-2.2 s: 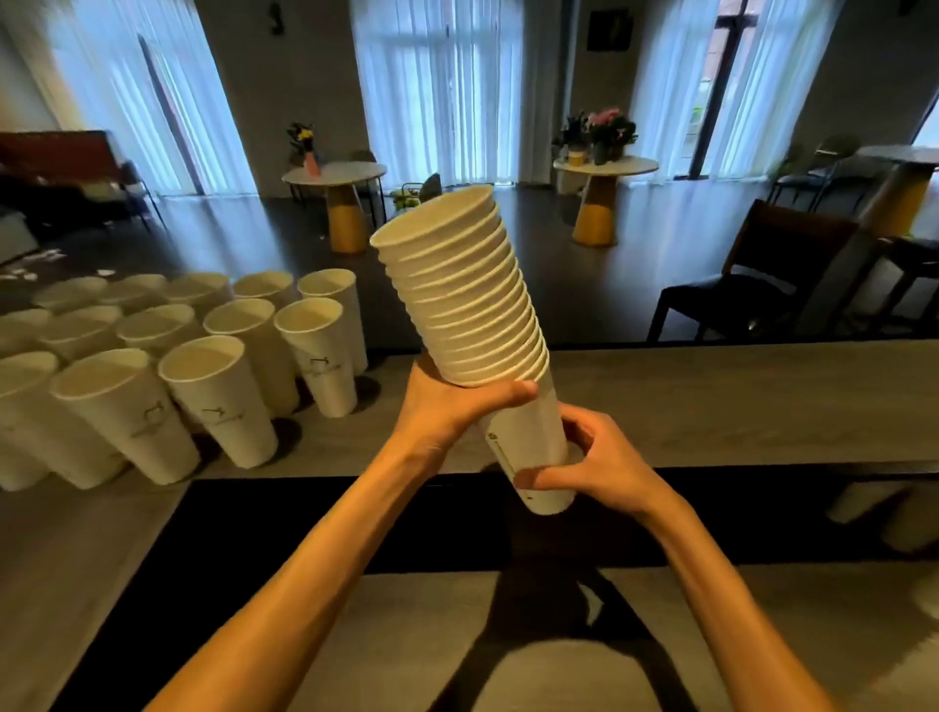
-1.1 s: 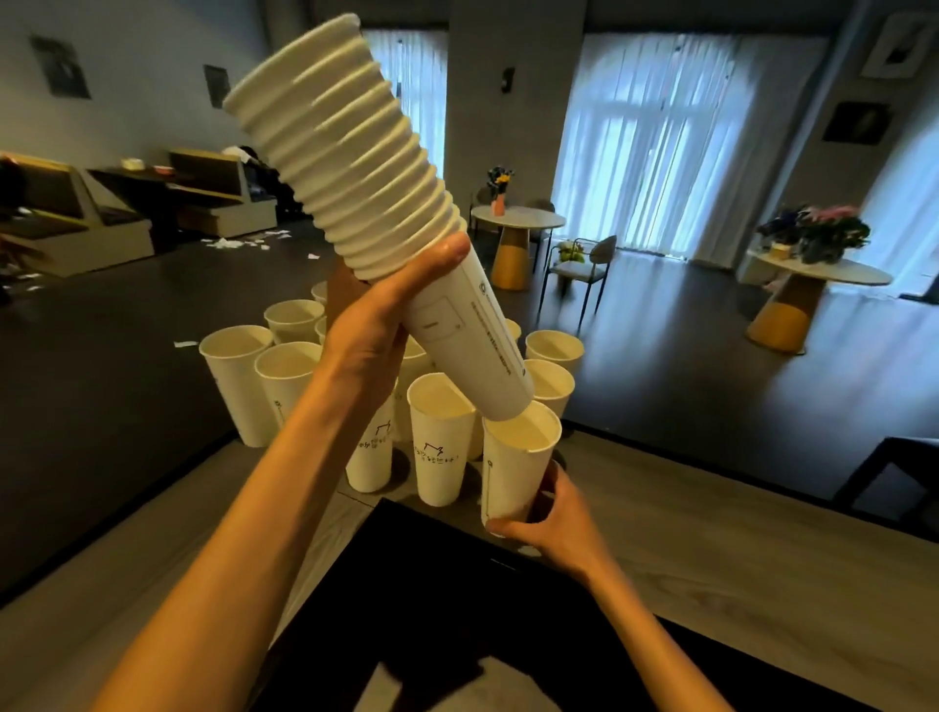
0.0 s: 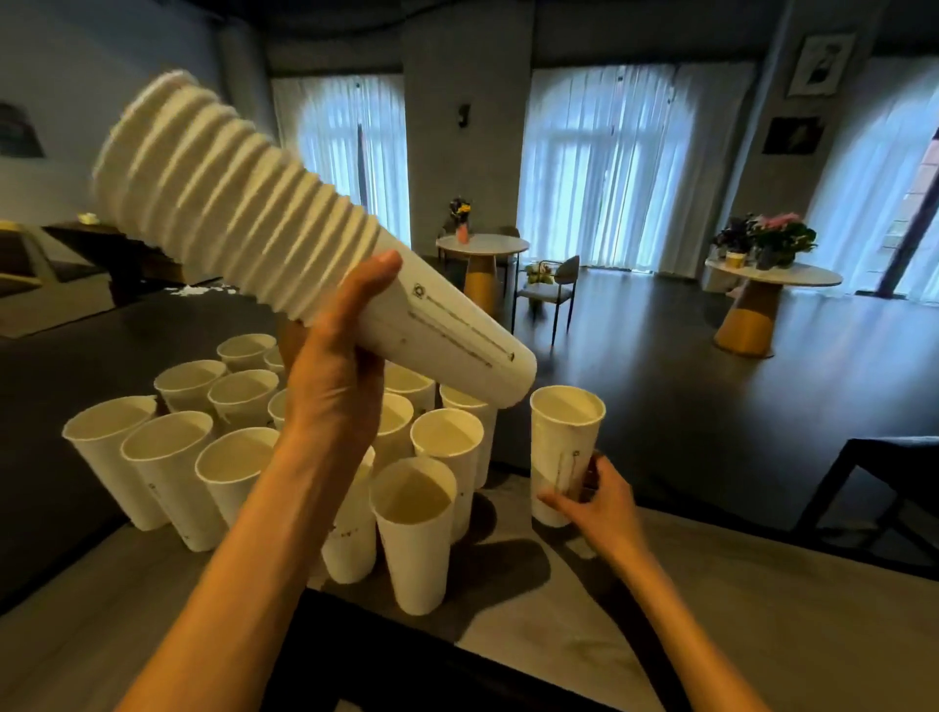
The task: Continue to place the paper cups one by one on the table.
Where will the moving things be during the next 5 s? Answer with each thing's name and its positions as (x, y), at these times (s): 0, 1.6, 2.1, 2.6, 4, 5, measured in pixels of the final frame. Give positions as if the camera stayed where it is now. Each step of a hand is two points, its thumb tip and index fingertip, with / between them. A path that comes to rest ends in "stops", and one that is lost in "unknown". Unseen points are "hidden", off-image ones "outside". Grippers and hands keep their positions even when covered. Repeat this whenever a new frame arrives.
stack of white paper cups, dwindling to one: (315, 250) (432, 409) (364, 395) (288, 379) (219, 382) (618, 403)
white paper cup: (562, 455) (548, 409) stops
white paper cup: hidden (538, 559) (538, 502) (543, 493) stops
left hand: (394, 276)/(362, 250) (489, 481)/(467, 402) unknown
right hand: (537, 498)/(569, 451) (549, 590)/(525, 492) (522, 544)/(547, 493) (560, 545)/(573, 501) (478, 615)/(535, 531) (677, 627)/(699, 534)

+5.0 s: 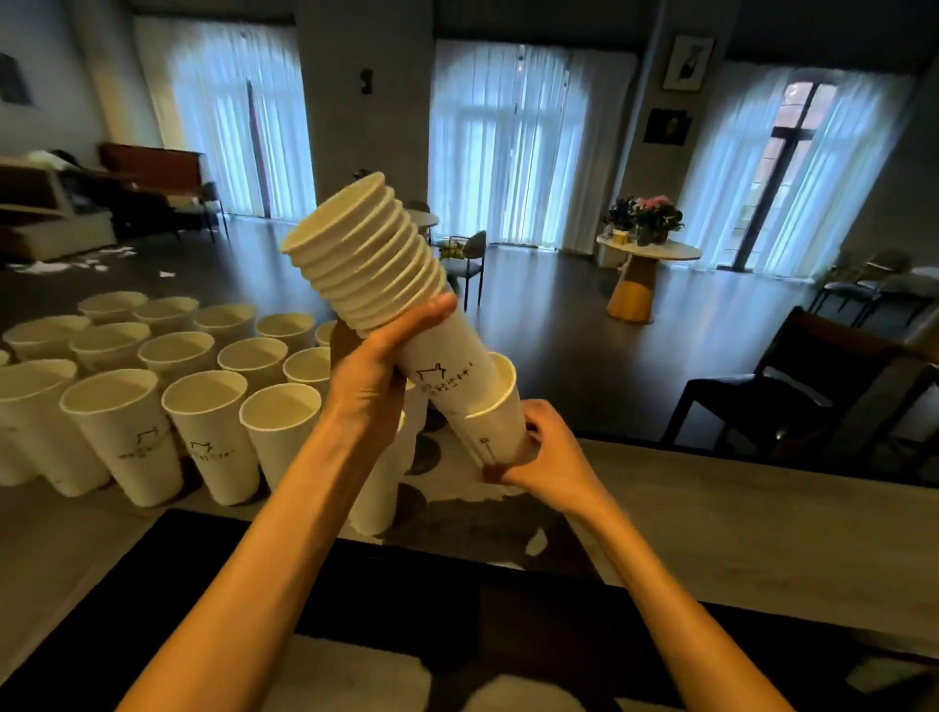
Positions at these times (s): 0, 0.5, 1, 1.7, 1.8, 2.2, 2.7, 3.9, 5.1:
stack of white paper cups, dwindling to one: (396, 294) (351, 279) (307, 264) (443, 288) (404, 271) (293, 280) (421, 314) (320, 294) (427, 300)
white paper cup: (491, 418) (477, 357) (484, 341) stops
white paper cup: hidden hidden hidden (497, 388) (492, 419) (462, 424) (477, 394) stops
white paper cup: hidden hidden hidden hidden hidden hidden (471, 382) (451, 474) (453, 476)
right hand: (477, 472)/(498, 411) (448, 411)/(473, 376) (472, 420)/(511, 377) (479, 448)/(491, 376) (469, 462)/(484, 395) (436, 463)/(470, 410) (516, 445)/(549, 398) (430, 516)/(461, 457) (568, 455)/(598, 403)

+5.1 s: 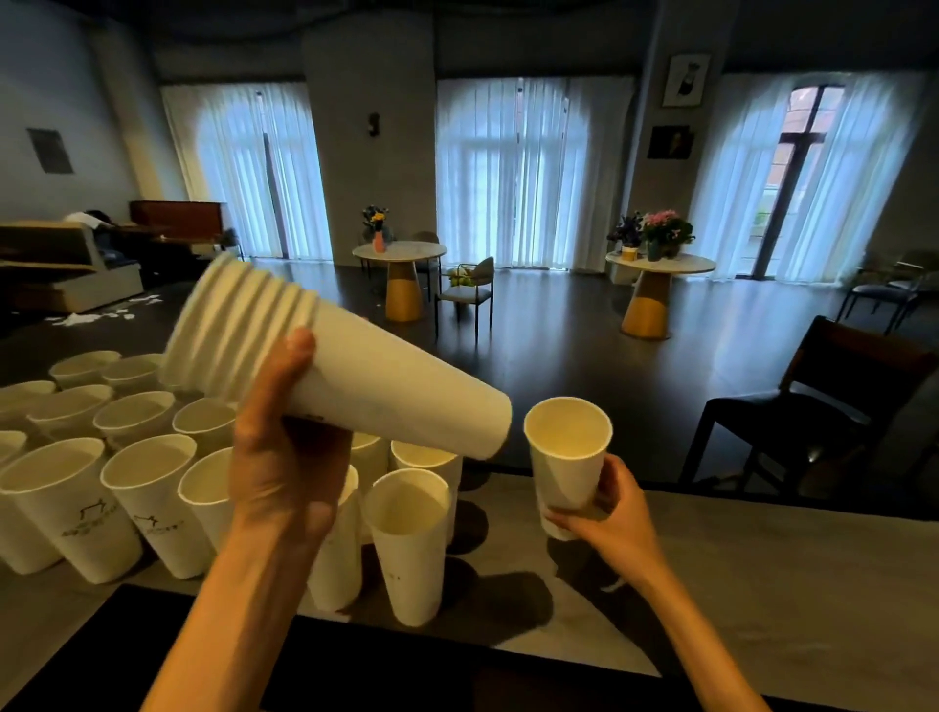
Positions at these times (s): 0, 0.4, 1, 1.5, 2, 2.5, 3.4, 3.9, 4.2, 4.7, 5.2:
stack of white paper cups, dwindling to one: (337, 367) (371, 380) (418, 399) (482, 423) (345, 327) (451, 384) (408, 353) (434, 389) (601, 442) (543, 345) (480, 324)
white paper cup: (566, 464) (505, 441) (514, 402) stops
white paper cup: hidden hidden (472, 439) (520, 504) (505, 486) (526, 452) stops
white paper cup: hidden hidden hidden hidden hidden (505, 440) (519, 543) (501, 551) stops
white paper cup with green lettering: hidden hidden hidden hidden hidden hidden (454, 399) (481, 436) (642, 519) (622, 439) (588, 445)
right hand: (546, 517)/(579, 454) (484, 475)/(518, 433) (558, 421)/(574, 416) (516, 511)/(509, 436) (484, 520)/(521, 468) (565, 509)/(590, 461) (499, 587)/(529, 512) (560, 578)/(566, 508) (643, 535)/(599, 461) (591, 484)/(629, 418) (562, 483)/(594, 445)

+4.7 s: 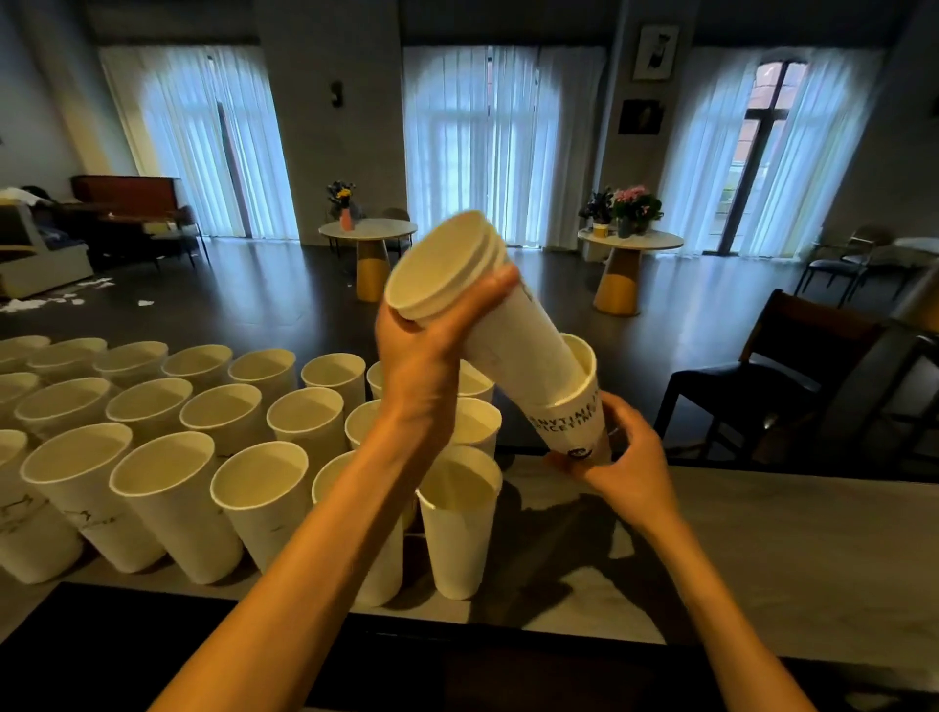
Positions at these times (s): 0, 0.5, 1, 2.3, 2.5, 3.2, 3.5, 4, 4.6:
stack of white paper cups, dwindling to one: (487, 316) (423, 297) (529, 353) (479, 328) (536, 363) (589, 464) (586, 419) (548, 353) (554, 351)
white paper cup with green lettering: (572, 411) (548, 421) (569, 385) stops
white paper cup with green lettering: hidden hidden (567, 381) (568, 471) (576, 534) stops
white paper cup with green lettering: hidden hidden hidden (497, 346) (552, 383) (595, 494) (607, 493) (602, 519) (566, 539)
left hand: (517, 286)/(444, 248) (390, 248)/(385, 234) (528, 292)/(505, 268) (461, 266)/(448, 244) (532, 294)/(523, 265) (652, 426)/(596, 350) (648, 426)/(613, 353) (518, 254)/(492, 254) (509, 249)/(491, 249)
right hand: (547, 457)/(584, 390) (523, 457)/(556, 419) (623, 402)/(639, 415) (541, 538)/(577, 452) (649, 479)/(659, 429) (577, 549)/(607, 451) (564, 545)/(589, 440) (558, 564)/(619, 489) (529, 616)/(579, 520)

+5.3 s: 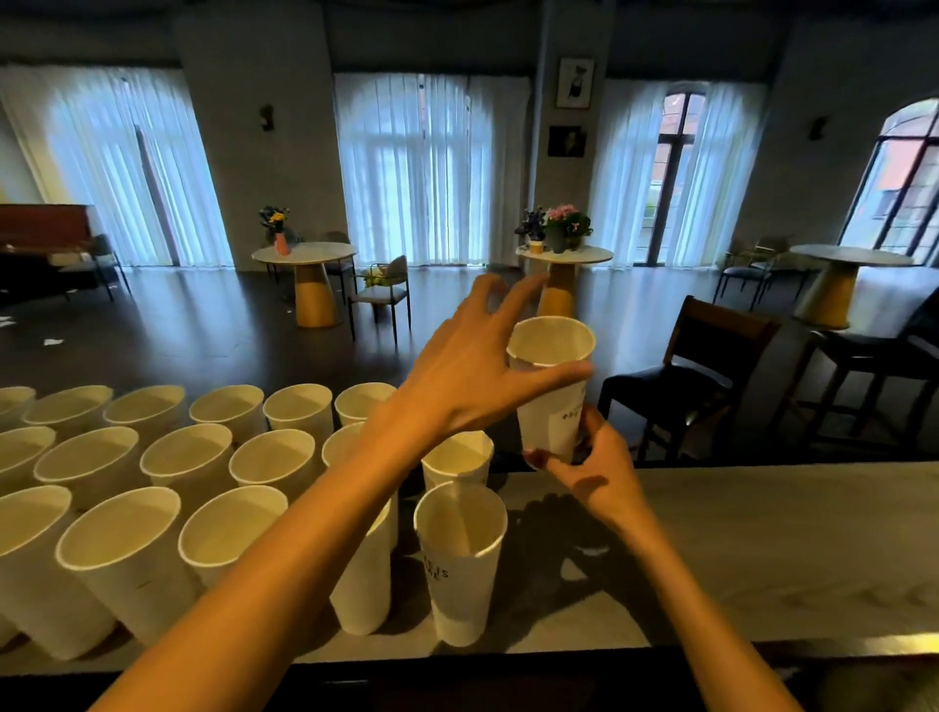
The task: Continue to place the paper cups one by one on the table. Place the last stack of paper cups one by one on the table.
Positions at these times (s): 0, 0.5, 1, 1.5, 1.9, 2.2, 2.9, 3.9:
stack of white paper cups, dwindling to one: (552, 389) (534, 434) (532, 436) stops
stack of white paper cups: hidden hidden hidden outside outside outside outside (664, 475)
left hand: (580, 360)/(545, 275) (449, 346)/(434, 327) (440, 336)/(427, 317) (546, 440)/(544, 427) (808, 619)/(818, 619) outside outside (851, 592)/(662, 485)
right hand: (521, 449)/(557, 401) (506, 487)/(534, 443) (519, 501)/(548, 449) (586, 535)/(623, 482) outside/(845, 662) outside outside (762, 689)/(751, 543)

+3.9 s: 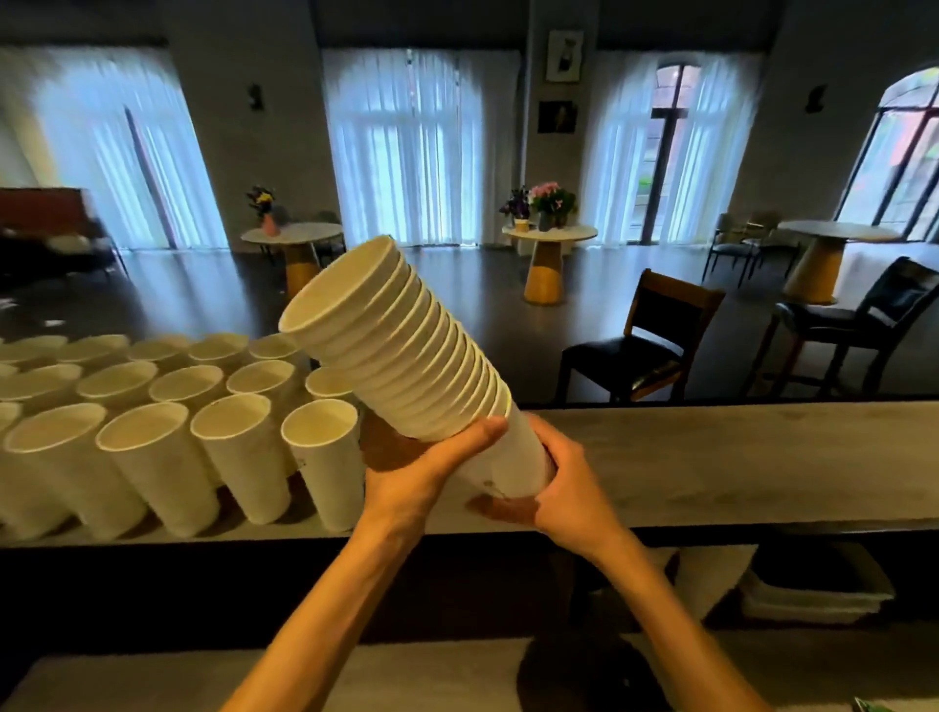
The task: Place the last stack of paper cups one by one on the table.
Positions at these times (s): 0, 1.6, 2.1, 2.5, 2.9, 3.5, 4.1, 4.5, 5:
stack of white paper cups: (418, 367) (400, 367) (401, 337) (401, 312) (401, 286) (305, 192) (317, 221) (481, 299) (389, 233)
white paper cup: (502, 455) (413, 371) stops
white paper cup with cat logo: hidden (446, 455) (422, 465) (409, 470) stops
white paper cup with green lettering: hidden hidden hidden hidden (472, 366) (502, 379) (486, 372) (497, 311) (497, 311)
white paper cup with cat logo: hidden hidden hidden hidden hidden (406, 246) (408, 275) (517, 354) (499, 415)
left hand: (501, 430)/(431, 379) (440, 377)/(411, 330) unknown
right hand: (473, 510)/(493, 420) (434, 481)/(433, 425) (391, 503)/(426, 436) (424, 505)/(446, 433) (499, 412)/(497, 375) (479, 416)/(507, 387) (481, 418)/(514, 373) (513, 385)/(508, 357) (471, 446)/(503, 407)

